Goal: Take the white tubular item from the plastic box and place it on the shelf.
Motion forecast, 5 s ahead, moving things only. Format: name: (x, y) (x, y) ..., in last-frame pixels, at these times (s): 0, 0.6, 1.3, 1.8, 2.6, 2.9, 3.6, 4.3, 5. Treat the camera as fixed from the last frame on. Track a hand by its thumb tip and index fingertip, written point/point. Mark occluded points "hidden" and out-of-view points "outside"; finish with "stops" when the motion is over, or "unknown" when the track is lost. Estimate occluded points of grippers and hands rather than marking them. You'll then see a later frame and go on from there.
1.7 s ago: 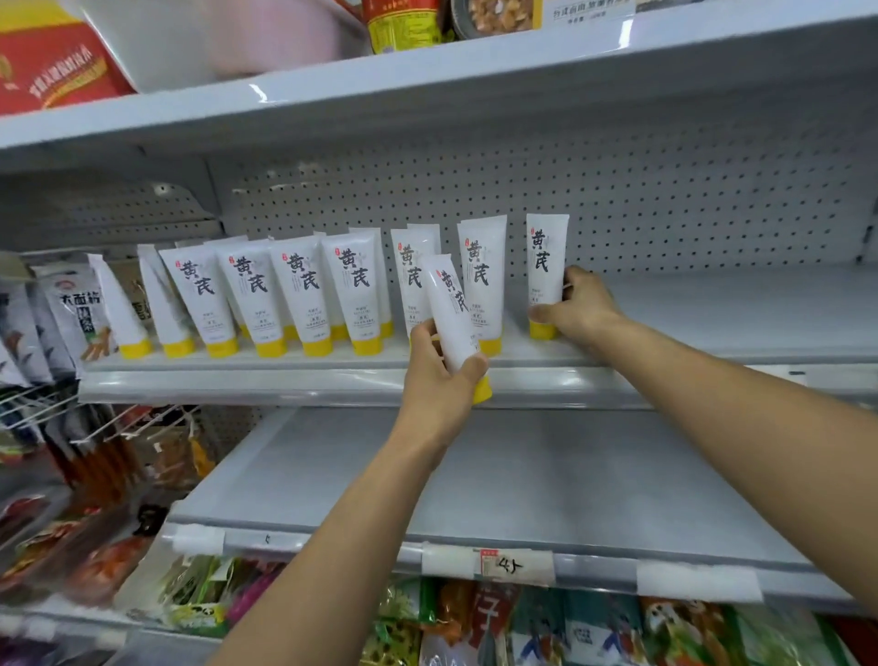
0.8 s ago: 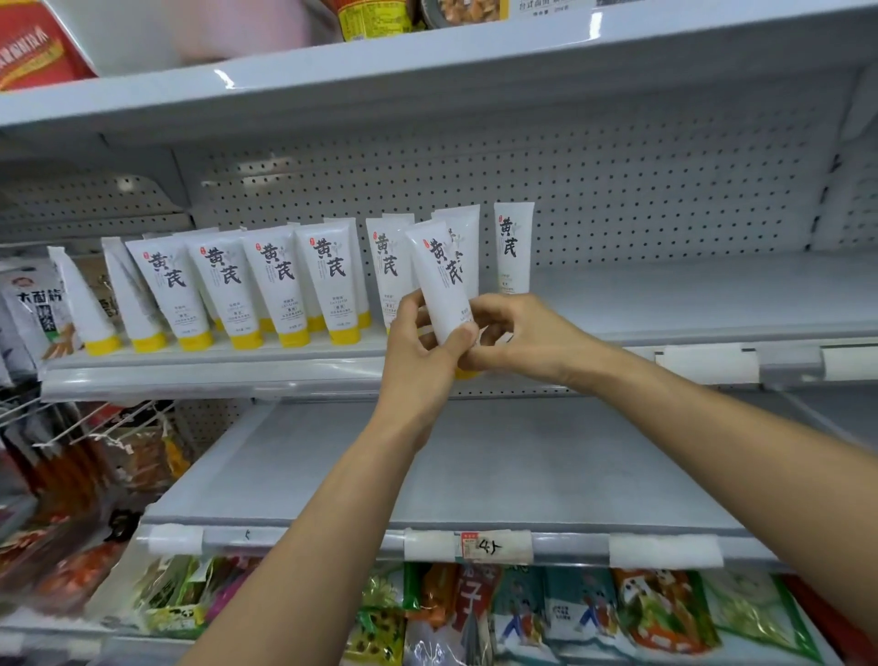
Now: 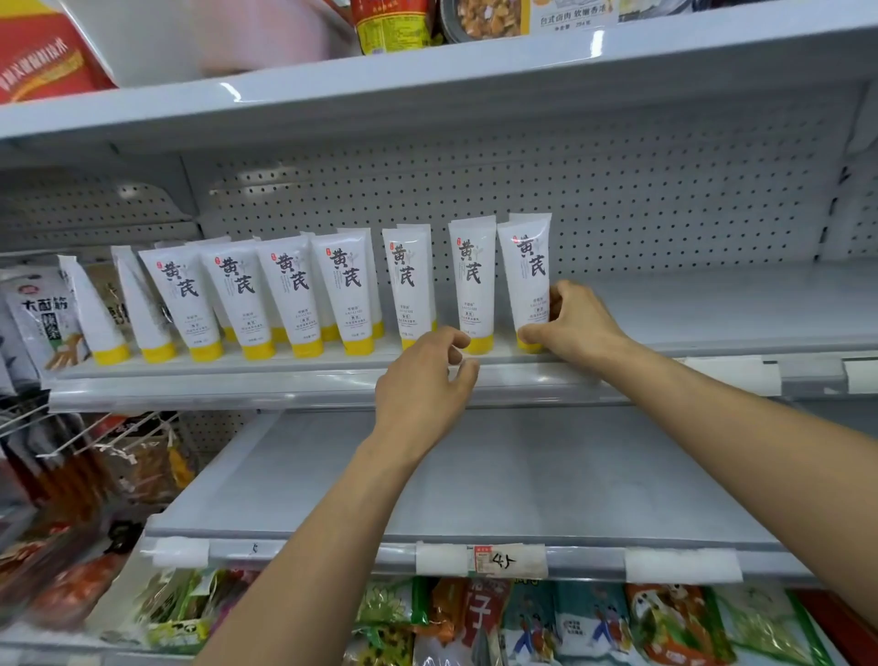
white tube with yellow cap: hidden hidden outside outside outside outside (424, 659) (628, 296) (602, 266)
white tube with yellow cap: hidden hidden outside outside outside outside (375, 655) (516, 351) (512, 324)
left hand: (471, 355)/(468, 337) (465, 371)/(462, 352) outside/(264, 664) outside outside outside outside/(417, 645) (566, 402)/(533, 353) (555, 360)/(525, 320)
right hand: (521, 333)/(534, 311) (544, 338)/(562, 302) (331, 642)/(332, 615) outside outside outside outside/(456, 651) (613, 347)/(606, 324) (595, 311)/(587, 290)

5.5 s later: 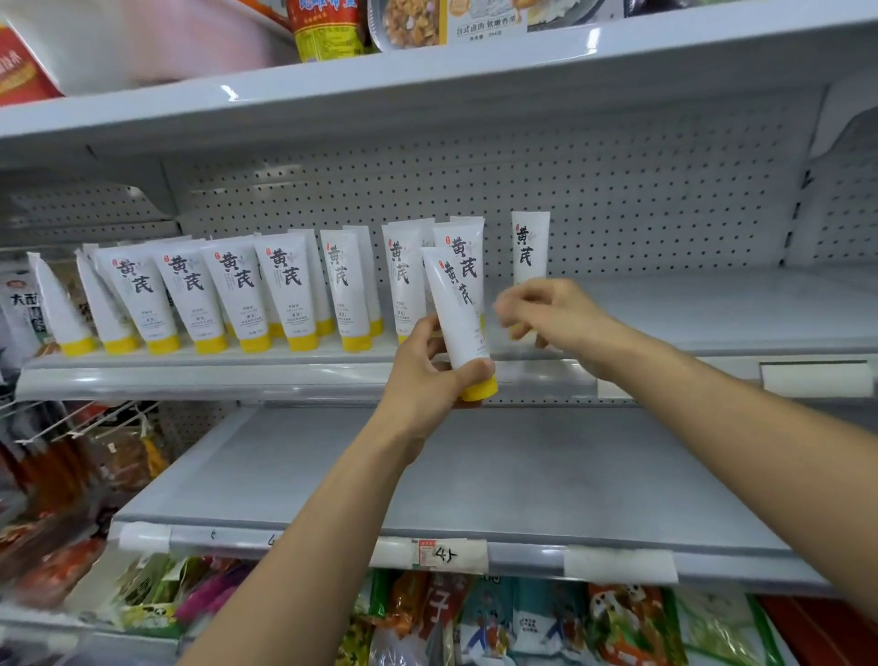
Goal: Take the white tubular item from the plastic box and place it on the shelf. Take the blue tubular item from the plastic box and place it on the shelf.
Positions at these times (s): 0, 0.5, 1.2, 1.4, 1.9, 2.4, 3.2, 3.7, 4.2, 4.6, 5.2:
white tube with yellow cap: (460, 323) (511, 283) (527, 279) (528, 280) (522, 275) stops
blue and white tube: hidden hidden hidden hidden hidden hidden outside outside outside (231, 663) (482, 510)
blue and white tube: hidden hidden hidden hidden hidden hidden outside outside outside outside (421, 525)
left hand: (491, 364)/(464, 319) (499, 359)/(485, 318) (483, 384)/(471, 355) (486, 389)/(473, 361) (479, 432)/(471, 404) (299, 608)/(294, 576) outside outside outside outside (464, 572)/(445, 533)
right hand: (493, 307)/(494, 307) (500, 323)/(500, 307) (512, 312)/(522, 295) (519, 317)/(525, 308) (527, 414)/(518, 379) (332, 566)/(330, 528) outside outside outside outside/(245, 658) (474, 560)/(469, 526)

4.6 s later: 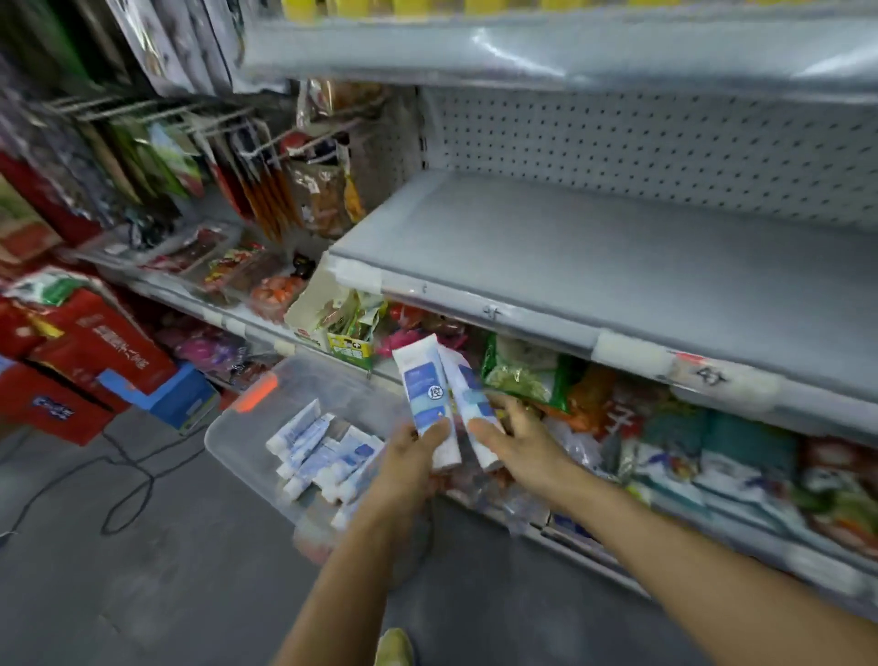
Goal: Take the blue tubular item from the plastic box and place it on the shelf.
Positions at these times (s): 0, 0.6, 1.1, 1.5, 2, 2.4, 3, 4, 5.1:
blue and white tube: (428, 400) outside outside hidden hidden hidden hidden outside hidden
left hand: (446, 426)/(459, 427) outside outside outside outside outside outside outside (409, 381)/(392, 361)
right hand: (468, 424)/(474, 405) outside outside outside outside outside outside outside (520, 381)/(518, 349)

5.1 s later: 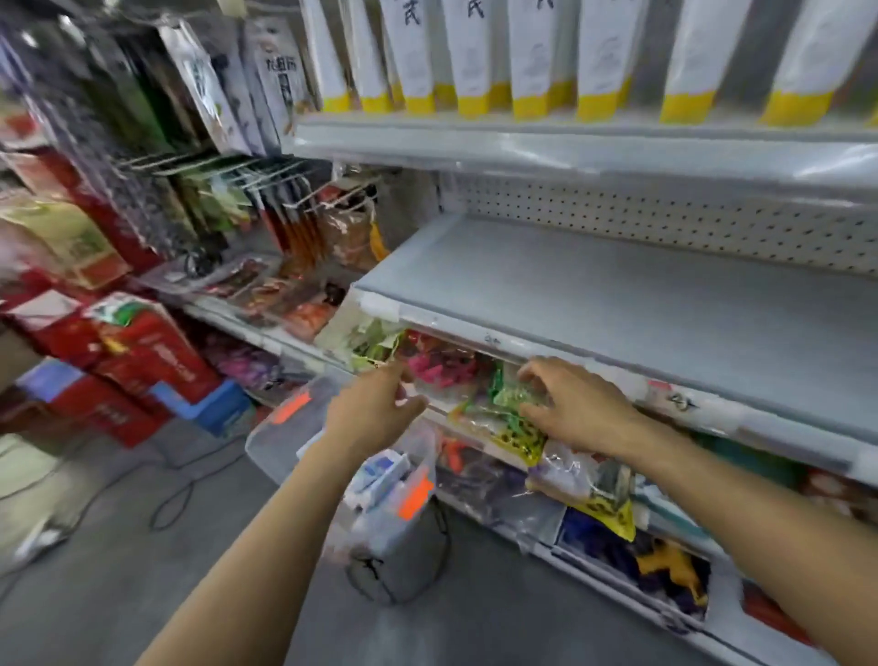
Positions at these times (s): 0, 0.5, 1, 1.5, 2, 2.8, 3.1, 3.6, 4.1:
blue and white tube: hidden (360, 448) (389, 469) (375, 447) (412, 421) outside outside outside outside
blue and white tube: hidden (354, 443) (371, 468) (354, 436) (374, 401) outside outside outside outside
left hand: (424, 398)/(411, 380) (341, 451)/(338, 449) (372, 473)/(364, 469) (363, 451)/(365, 447) (393, 426)/(398, 415) outside outside outside outside
right hand: (515, 400)/(515, 374) (372, 450)/(372, 449) (379, 475)/(385, 485) (373, 443)/(365, 448) (394, 430)/(397, 425) outside outside outside outside

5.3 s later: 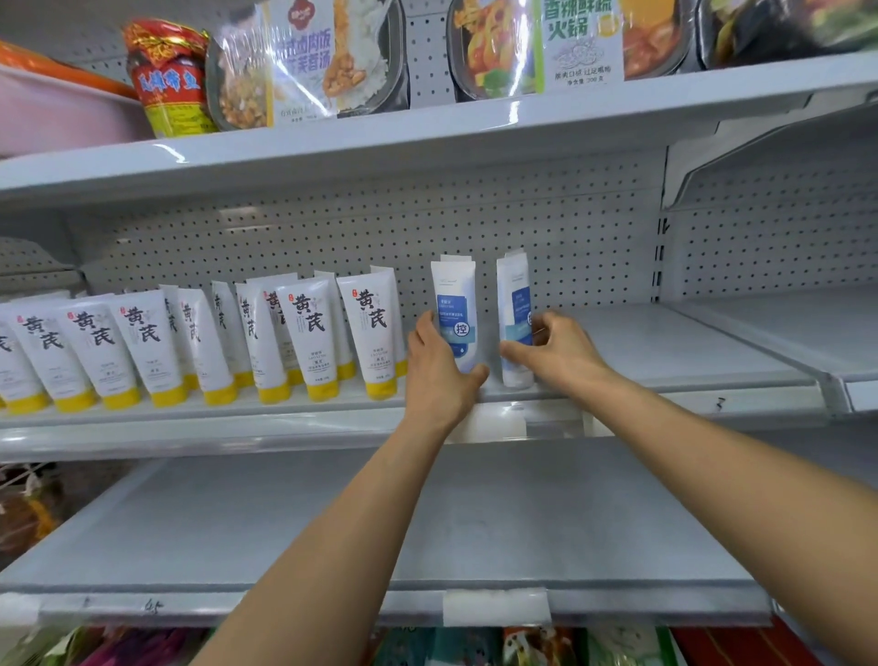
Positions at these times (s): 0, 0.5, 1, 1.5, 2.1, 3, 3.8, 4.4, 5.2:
blue and white tube: hidden hidden hidden hidden hidden outside outside (161, 660) (558, 348)
blue and white tube: hidden hidden hidden hidden hidden outside outside outside (475, 399)
left hand: (485, 367)/(430, 310) (475, 371)/(436, 313) (447, 458)/(429, 416) outside outside outside outside outside/(137, 656) (502, 424)/(466, 378)
right hand: (501, 344)/(516, 327) (500, 361)/(523, 323) (522, 441)/(514, 407) (244, 646)/(249, 613) outside outside outside outside (548, 394)/(543, 370)

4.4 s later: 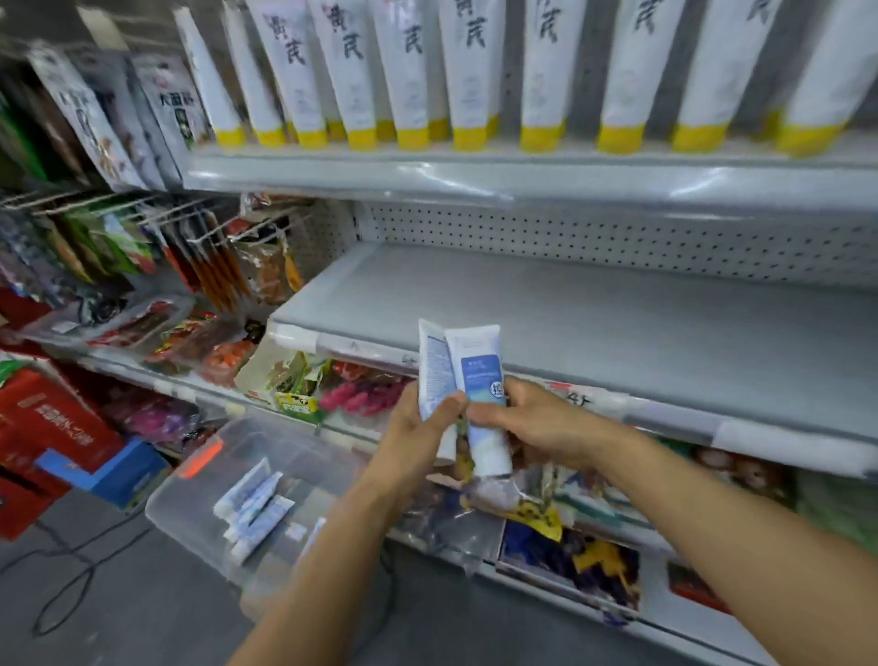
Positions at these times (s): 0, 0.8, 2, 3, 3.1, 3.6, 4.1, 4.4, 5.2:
blue and white tube: (481, 397) outside outside outside outside outside outside outside hidden
blue and white tube: (436, 387) outside outside outside outside outside outside outside hidden
left hand: (457, 399)/(465, 388) outside outside outside outside outside outside (874, 357)/(827, 316) (238, 494)/(232, 488)
right hand: (465, 412)/(456, 402) outside outside outside outside outside outside outside (287, 470)/(287, 464)

